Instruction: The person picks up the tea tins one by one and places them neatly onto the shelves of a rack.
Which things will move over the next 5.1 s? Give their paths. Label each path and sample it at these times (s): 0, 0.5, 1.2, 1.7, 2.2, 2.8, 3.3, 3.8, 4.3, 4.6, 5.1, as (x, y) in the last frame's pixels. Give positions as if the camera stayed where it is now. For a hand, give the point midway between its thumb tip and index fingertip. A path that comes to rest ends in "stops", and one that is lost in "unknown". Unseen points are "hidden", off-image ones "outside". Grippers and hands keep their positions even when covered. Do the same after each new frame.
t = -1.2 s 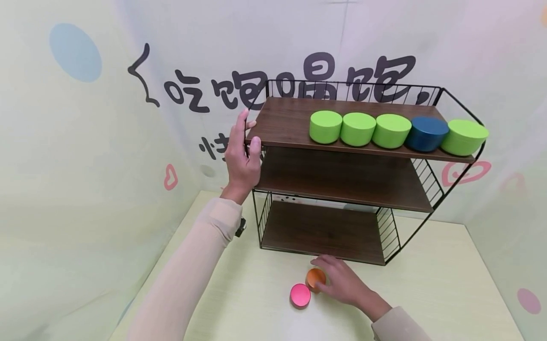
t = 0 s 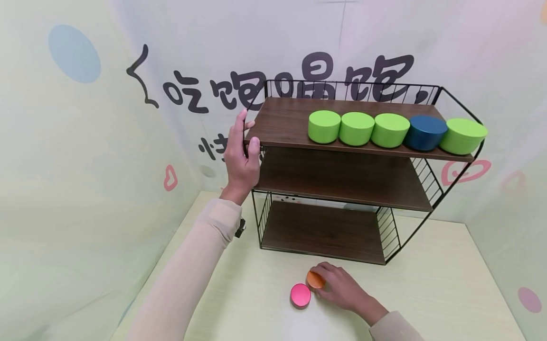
orange round tea tin: (315, 280) (315, 279) (314, 276) (312, 270) (309, 258) (308, 244) (310, 216) (305, 198) (298, 173) (292, 154) (291, 122)
right hand: (306, 281) (305, 280) (305, 276) (303, 272) (300, 260) (299, 246) (300, 219) (296, 204) (290, 178) (282, 158) (281, 123)

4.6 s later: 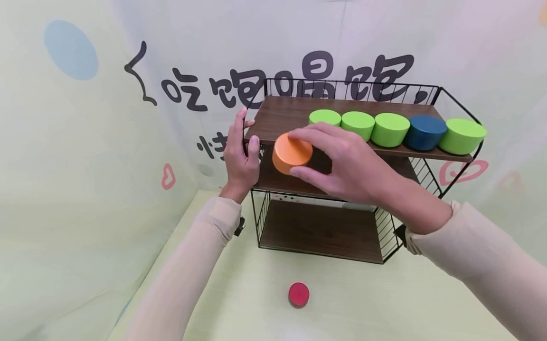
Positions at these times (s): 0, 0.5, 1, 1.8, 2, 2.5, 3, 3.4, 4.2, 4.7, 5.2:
orange round tea tin: (292, 153) (292, 121) (295, 114) (294, 121) stops
right hand: (282, 157) (282, 122) (283, 113) (285, 118) (286, 118) (288, 117) (290, 148) (294, 171) (289, 213) (289, 226) (288, 248)

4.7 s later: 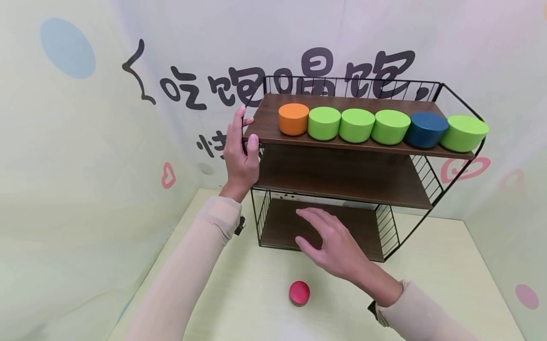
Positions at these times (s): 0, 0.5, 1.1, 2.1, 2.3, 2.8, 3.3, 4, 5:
pink-red round tea tin: (299, 293) (299, 293) (299, 293) (300, 293) (300, 293) (300, 293) (297, 287) (294, 266) (291, 237)
right hand: (288, 225) (288, 247) (290, 268) (291, 293) (290, 294) (290, 293) (286, 288) (283, 266) (280, 238)

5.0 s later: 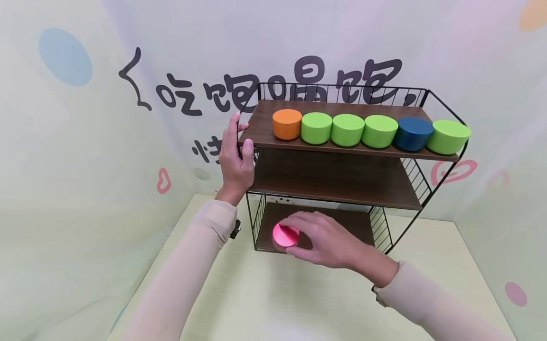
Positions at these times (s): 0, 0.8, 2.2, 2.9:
pink-red round tea tin: (285, 237) (280, 200) (259, 117) hidden
right hand: (275, 240) (270, 203) (249, 121) unknown

